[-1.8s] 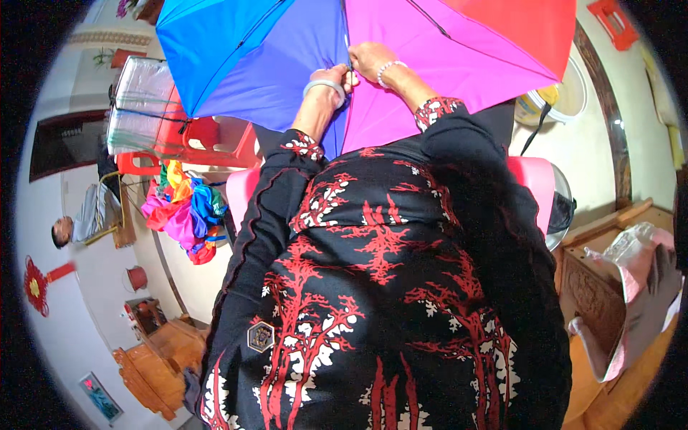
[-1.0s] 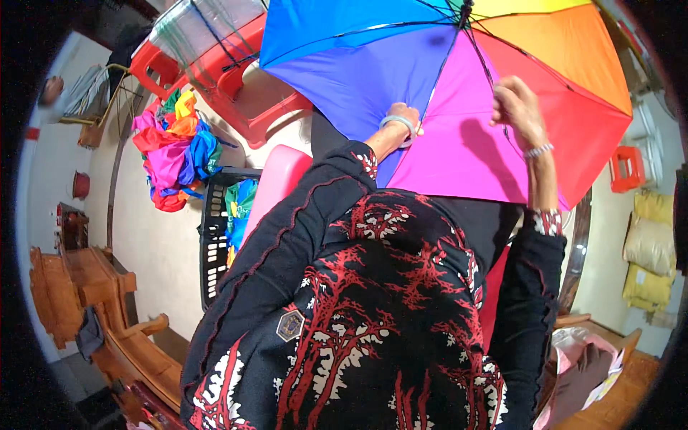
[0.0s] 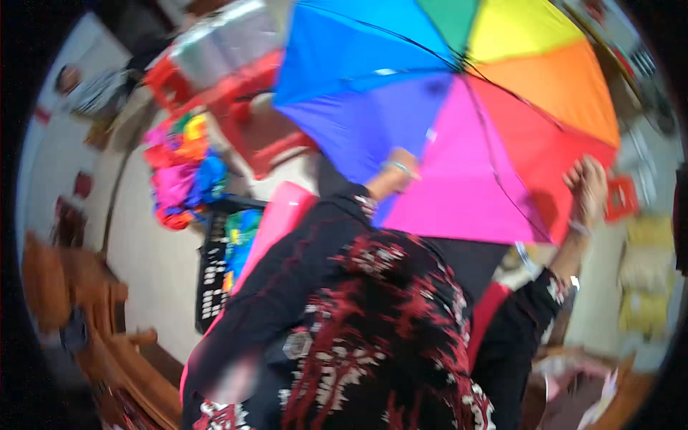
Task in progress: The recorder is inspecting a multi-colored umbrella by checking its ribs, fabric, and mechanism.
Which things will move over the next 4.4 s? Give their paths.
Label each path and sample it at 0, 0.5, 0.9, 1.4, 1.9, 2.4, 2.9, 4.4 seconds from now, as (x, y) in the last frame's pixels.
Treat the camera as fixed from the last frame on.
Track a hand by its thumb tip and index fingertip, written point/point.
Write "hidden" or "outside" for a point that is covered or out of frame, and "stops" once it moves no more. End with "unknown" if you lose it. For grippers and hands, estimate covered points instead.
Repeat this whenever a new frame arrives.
rainbow umbrella: (457, 81) (468, 94) (469, 91) (466, 87) (449, 81) (467, 95) (462, 86) hidden
sewing needle with thread: (570, 170) (595, 193) (605, 208) (605, 207) (596, 189) (600, 209) (596, 208) (624, 226)
left hand: (411, 177)/(404, 175) (420, 161)/(420, 168) (421, 161)/(420, 168) (431, 169)/(424, 167) (420, 167)/(412, 164) (431, 168)/(417, 168) (428, 168)/(423, 165) unknown
right hand: (586, 158)/(581, 153) (611, 186)/(609, 184) (631, 210)/(628, 211) (628, 207)/(623, 199) (620, 194)/(617, 194) (626, 205)/(622, 206) (618, 201)/(612, 195) (640, 232)/(638, 236)

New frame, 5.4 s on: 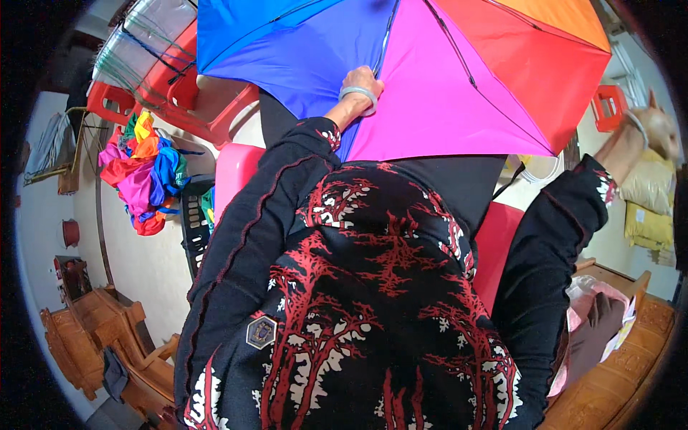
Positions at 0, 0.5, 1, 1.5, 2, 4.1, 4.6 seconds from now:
rainbow umbrella: (403, 27) (401, 26) (397, 36) (395, 34) (397, 31) outside outside
sewing needle with thread: (649, 97) (399, 67) (381, 74) (376, 74) (381, 71) (406, 87) (398, 62)
left hand: (378, 81)/(368, 78) (370, 78)/(371, 89) (369, 81)/(371, 89) (372, 80)/(374, 87) (359, 76)/(365, 82) (383, 107)/(371, 101) (379, 85)/(378, 92)

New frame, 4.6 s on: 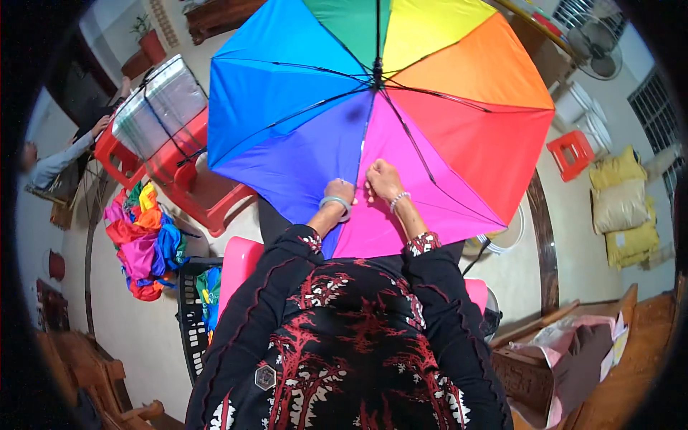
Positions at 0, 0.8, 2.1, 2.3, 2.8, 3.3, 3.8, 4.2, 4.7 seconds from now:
rainbow umbrella: (377, 97) (376, 104) (382, 98) (390, 101) (394, 99) (390, 99) (386, 95) (385, 97) (393, 94)
sewing needle with thread: (369, 169) (504, 152) (422, 205) (527, 171) (480, 179) (477, 189) (483, 187) (500, 180) (533, 184)
left hand: (354, 189)/(353, 195) (360, 186)/(348, 187) (326, 169)/(322, 170) (305, 168)/(302, 169) (313, 164)/(310, 156) (329, 162)/(319, 155) (325, 154)/(321, 154) (335, 168)/(332, 166) (357, 181)/(356, 180)
right hand: (372, 172)/(373, 174) (517, 144)/(511, 146) (429, 221)/(424, 220) (534, 173)/(533, 174) (485, 187)/(486, 189) (486, 192)/(486, 195) (490, 192)/(490, 196) (503, 186)/(503, 188) (542, 172)/(536, 170)

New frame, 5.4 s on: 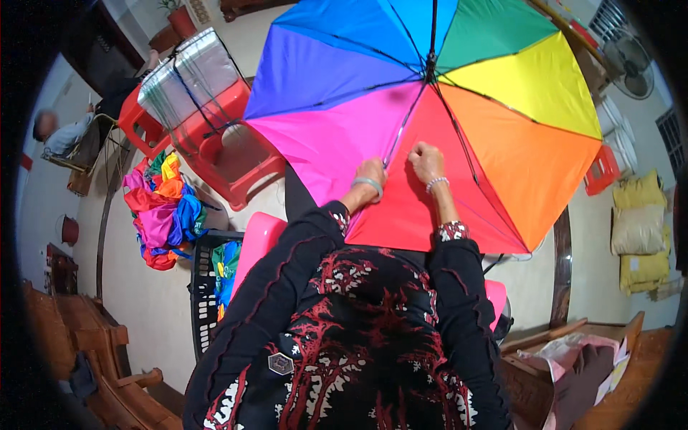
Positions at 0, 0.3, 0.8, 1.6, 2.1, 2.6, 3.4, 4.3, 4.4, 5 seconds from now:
rainbow umbrella: (427, 88) (423, 101) (431, 119) (420, 129) (410, 132) stops
sewing needle with thread: (412, 152) (408, 153) (398, 156) (386, 162) stops
left hand: (381, 168)/(376, 169) (375, 165)/(372, 172) (377, 164)/(375, 169) (380, 167)/(377, 175) (368, 163)/(368, 173) stops
right hand: (415, 150)/(416, 152) (410, 157)/(410, 158) (404, 162)/(405, 161) (389, 167)/(390, 167) stops

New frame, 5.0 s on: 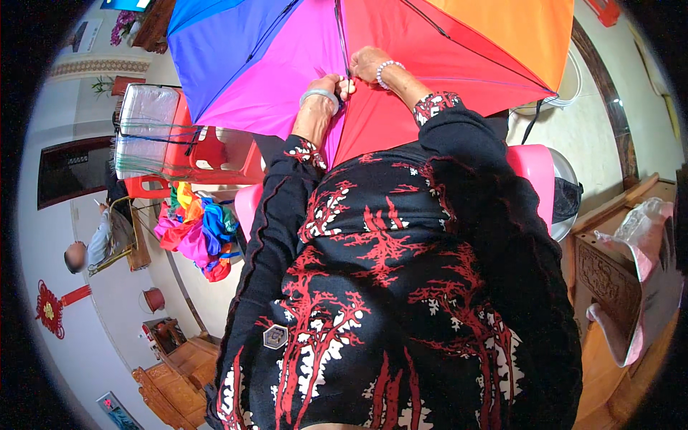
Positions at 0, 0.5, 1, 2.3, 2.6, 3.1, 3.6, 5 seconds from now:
rainbow umbrella: (357, 24) (357, 25) (365, 6) outside outside outside outside (357, 3)
sewing needle with thread: (349, 68) (349, 68) (360, 66) (367, 67) (347, 48) (352, 65) (362, 19) hidden
left hand: (336, 74)/(341, 77) (335, 77)/(340, 79) (352, 73)/(361, 78) (393, 94)/(391, 91) (348, 86)/(351, 89) (350, 67)/(354, 81) (356, 72)/(348, 75) (355, 71)/(347, 74)
right hand: (355, 68)/(357, 71) (354, 65)/(358, 76) (360, 64)/(368, 65) (365, 60)/(372, 61) (347, 48)/(349, 54) (358, 66)/(363, 71) (362, 15)/(366, 23) unknown

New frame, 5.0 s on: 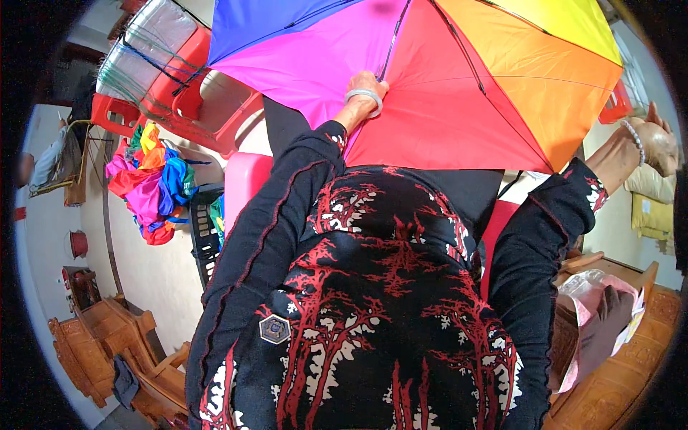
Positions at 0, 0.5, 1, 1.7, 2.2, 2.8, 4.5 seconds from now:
rainbow umbrella: (417, 27) (417, 35) (417, 34) (408, 13) outside outside hidden
sewing needle with thread: (651, 107) (654, 115) (625, 74) (399, 63) (404, 77) (414, 77) (411, 82)
left hand: (382, 84)/(372, 83) (383, 88)/(372, 86) (386, 85)/(380, 93) (369, 102)/(366, 103) (378, 98)/(374, 98) (389, 91)/(388, 96) unknown

